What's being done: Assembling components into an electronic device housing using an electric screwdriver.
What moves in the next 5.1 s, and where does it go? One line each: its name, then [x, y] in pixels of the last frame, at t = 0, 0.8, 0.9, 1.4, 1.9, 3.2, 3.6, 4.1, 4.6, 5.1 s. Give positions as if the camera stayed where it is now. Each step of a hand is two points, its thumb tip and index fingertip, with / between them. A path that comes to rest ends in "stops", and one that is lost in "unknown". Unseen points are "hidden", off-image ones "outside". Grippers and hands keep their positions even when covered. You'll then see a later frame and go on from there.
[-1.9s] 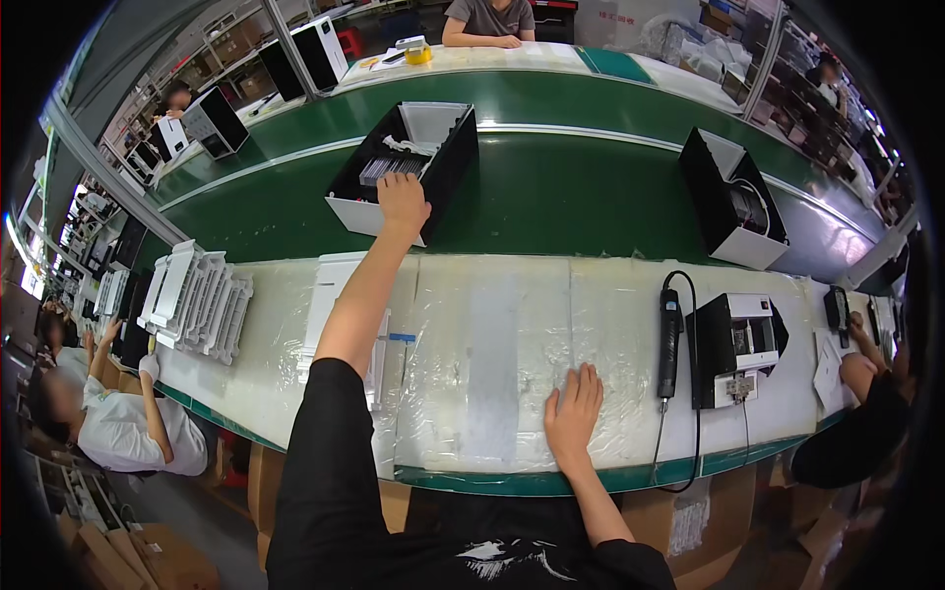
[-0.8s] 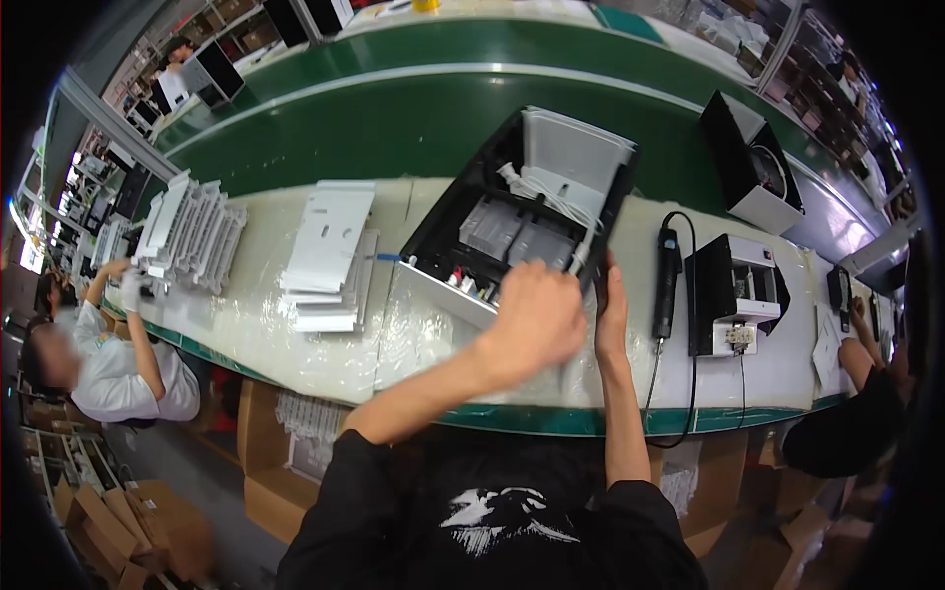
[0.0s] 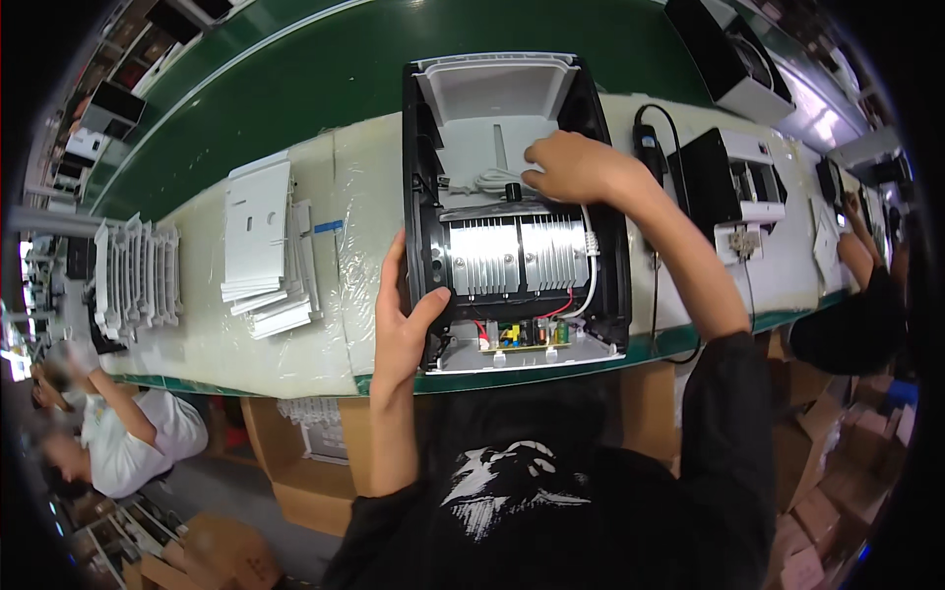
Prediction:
bundled white power cord: [509, 184] [733, 319] [726, 315] [739, 293] [679, 347] [609, 371] [617, 355] stops
white plastic divider panel: [257, 224] [257, 224] [257, 224] [257, 224] [257, 224] [257, 224] [257, 224] [257, 224] [259, 225] [322, 214]
left hand: [439, 293]/[408, 234] [619, 344]/[630, 311] [613, 340]/[623, 313] [603, 314]/[606, 294] [591, 338]/[600, 303] [581, 343]/[594, 330] [422, 294]/[426, 270] [295, 252]/[239, 242] [279, 250]/[230, 228] [346, 283]/[298, 222]
right hand: [530, 182]/[531, 163] [752, 315]/[735, 277] [747, 307]/[712, 274] [761, 305]/[759, 217] [704, 361]/[683, 351] [621, 336]/[625, 357] [670, 280]/[660, 291] [642, 209]/[668, 182] stops

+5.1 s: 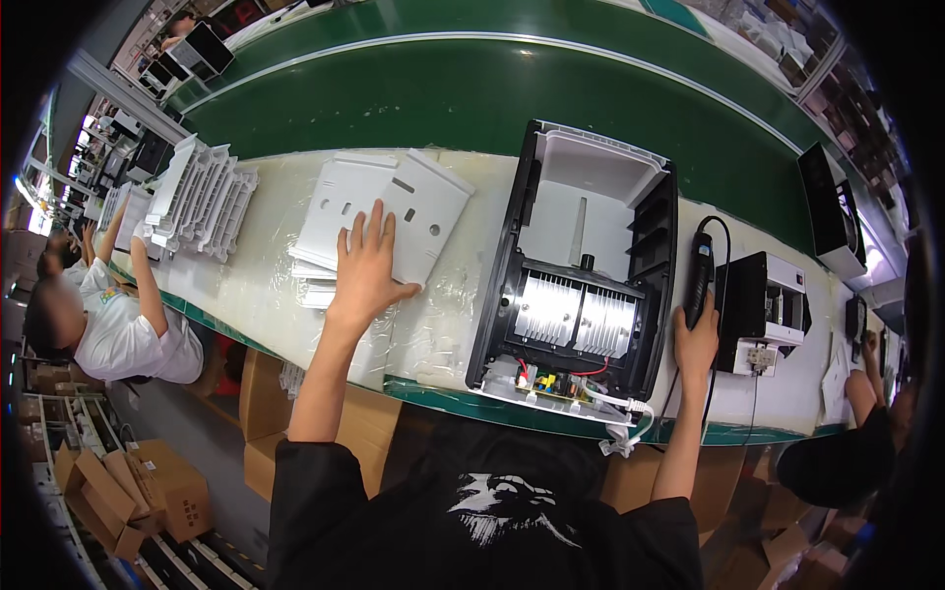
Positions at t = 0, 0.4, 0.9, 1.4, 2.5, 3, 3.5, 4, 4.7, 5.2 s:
white plastic divider panel: [413, 218] [421, 225] [593, 213] [608, 230] [601, 250] [603, 258] [603, 257] [595, 258] [586, 254] [582, 249]
black electric screwdriver: [698, 277] [698, 277] [698, 277] [698, 277] [698, 277] [704, 278] [711, 306] [844, 470] [865, 399] [852, 337]
left hand: [409, 287]/[388, 216] [397, 261]/[413, 230] [515, 206]/[508, 166] [515, 205]/[530, 174] [566, 246]/[579, 237] [554, 250]/[571, 243] [547, 244]/[566, 240] [528, 231]/[546, 229] [516, 221]/[532, 220] [503, 293]/[485, 217]
right hand: [683, 311]/[710, 290] [682, 309]/[710, 289] [645, 266]/[669, 213] [644, 270]/[664, 238] [640, 268]/[647, 258] [696, 278]/[714, 267] [685, 316]/[719, 294] [860, 469]/[858, 441] [878, 427]/[860, 376] [870, 328]/[855, 318]

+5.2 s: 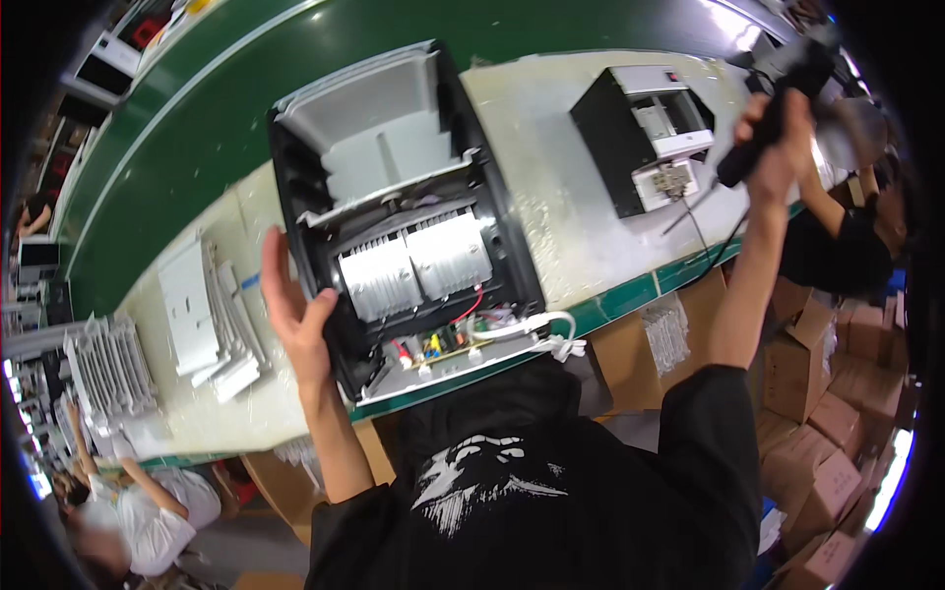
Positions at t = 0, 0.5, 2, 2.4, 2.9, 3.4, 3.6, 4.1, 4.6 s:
black electric screwdriver: [775, 115] [798, 442] [645, 428] [640, 416] [713, 408] [845, 305] [835, 279] [826, 261] [785, 73]
left hand: [332, 292]/[276, 232] [346, 320]/[303, 244] [346, 321]/[297, 247] [345, 322]/[297, 249] [343, 313]/[304, 234] [330, 321]/[289, 237] [334, 325]/[286, 245] [343, 338]/[284, 260] [352, 321]/[294, 251]

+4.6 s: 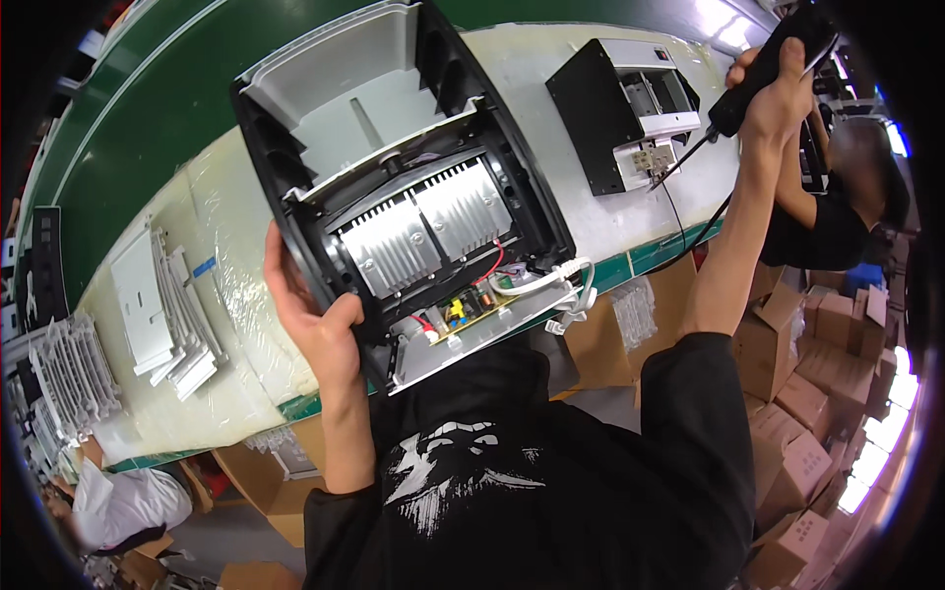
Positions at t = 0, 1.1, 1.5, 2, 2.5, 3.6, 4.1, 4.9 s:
black and white device housing: [402, 192] [395, 209] [395, 208] [387, 209] [381, 211] [403, 197] stops
black electric screwdriver: [771, 71] [550, 497] [516, 481] [497, 464] [497, 489] [809, 236] [777, 115] [795, 110]
left hand: [349, 300]/[278, 224] [367, 282]/[298, 212] [373, 286]/[306, 215] [378, 284]/[304, 215] [377, 281]/[303, 214] [336, 314]/[278, 216] [334, 316]/[272, 216] [340, 304]/[290, 208]
right hand: [792, 45]/[761, 46] [525, 530]/[534, 535] [484, 517]/[482, 511] [477, 511]/[451, 491] [545, 517]/[432, 474] [845, 299]/[813, 201] [827, 112]/[781, 64] [846, 99]/[791, 81]

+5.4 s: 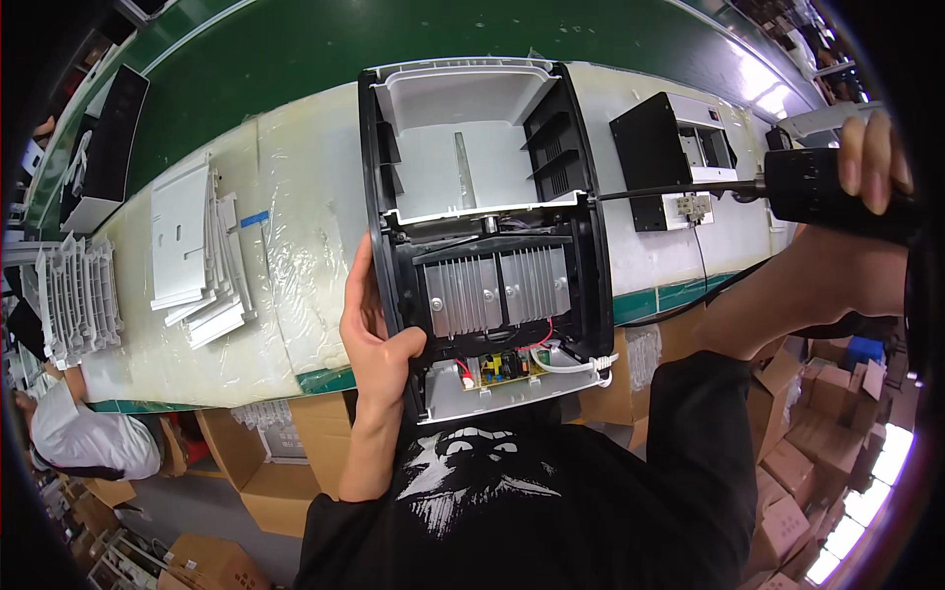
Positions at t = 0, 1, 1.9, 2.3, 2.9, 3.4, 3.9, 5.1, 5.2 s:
black electric screwdriver: [842, 189] [727, 146] [688, 149] [694, 136] [820, 290] [750, 158] [713, 151] [696, 160] [693, 160]

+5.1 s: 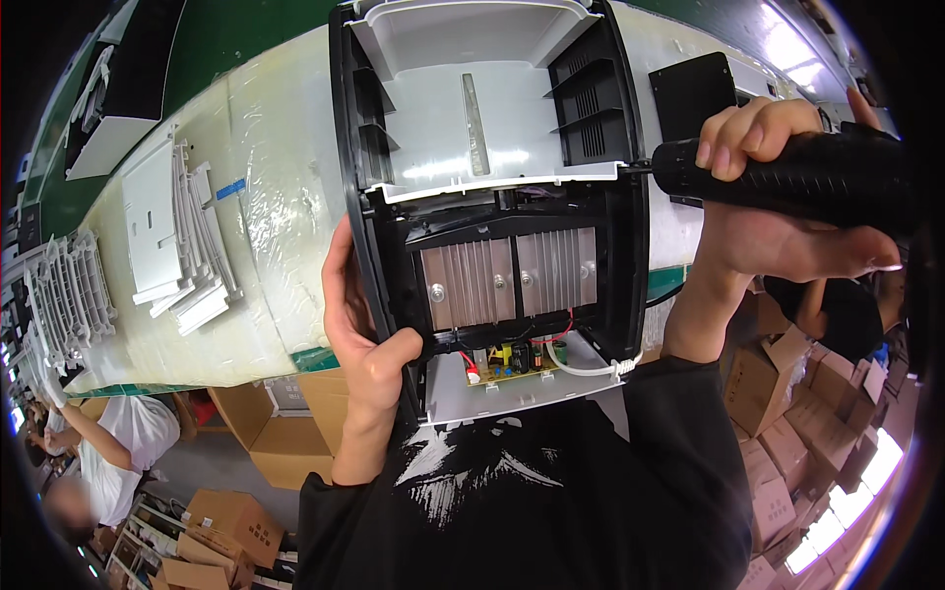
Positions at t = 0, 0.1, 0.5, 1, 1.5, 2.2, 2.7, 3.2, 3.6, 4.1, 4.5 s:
black electric screwdriver: [786, 174] [784, 174] [784, 181] [784, 194] [782, 174] [771, 185] [794, 175] [793, 183] [785, 168] [858, 292] [872, 337]
right hand: [881, 319]/[769, 139] [879, 325]/[766, 145] [877, 339]/[769, 149] [871, 367]/[773, 163] [873, 339]/[765, 153] [868, 314]/[778, 108] [876, 354]/[844, 73] [881, 343]/[849, 87] [881, 322]/[839, 86] unknown

